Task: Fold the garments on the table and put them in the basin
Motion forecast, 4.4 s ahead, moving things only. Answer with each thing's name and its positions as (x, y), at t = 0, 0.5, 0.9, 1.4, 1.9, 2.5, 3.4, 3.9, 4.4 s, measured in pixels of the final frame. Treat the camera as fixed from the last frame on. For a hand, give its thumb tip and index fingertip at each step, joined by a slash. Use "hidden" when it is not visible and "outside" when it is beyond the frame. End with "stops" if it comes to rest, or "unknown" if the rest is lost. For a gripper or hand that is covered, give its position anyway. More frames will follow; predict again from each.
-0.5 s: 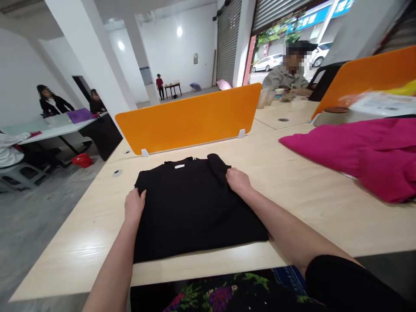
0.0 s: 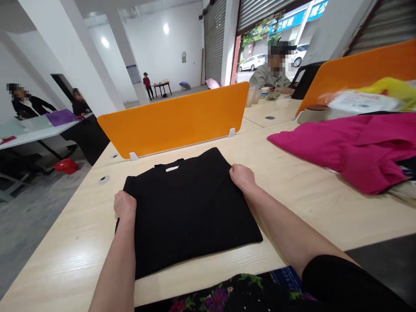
black shirt: (185, 208) (184, 213) (185, 215) (183, 212) (182, 205) (180, 202) (185, 204) (149, 217) (158, 244)
left hand: (128, 193)/(128, 194) (130, 184)/(127, 187) (129, 182)/(129, 187) (123, 180)/(122, 183) (149, 179)/(144, 173) (150, 218)/(148, 205) (172, 215)/(166, 201) unknown
right hand: (231, 169)/(230, 173) (217, 163)/(220, 166) (216, 159)/(217, 162) (215, 157)/(215, 160) (216, 157)/(217, 155) (212, 197)/(209, 182) (219, 191)/(217, 186) (123, 199)/(125, 189) (176, 220)/(176, 220)

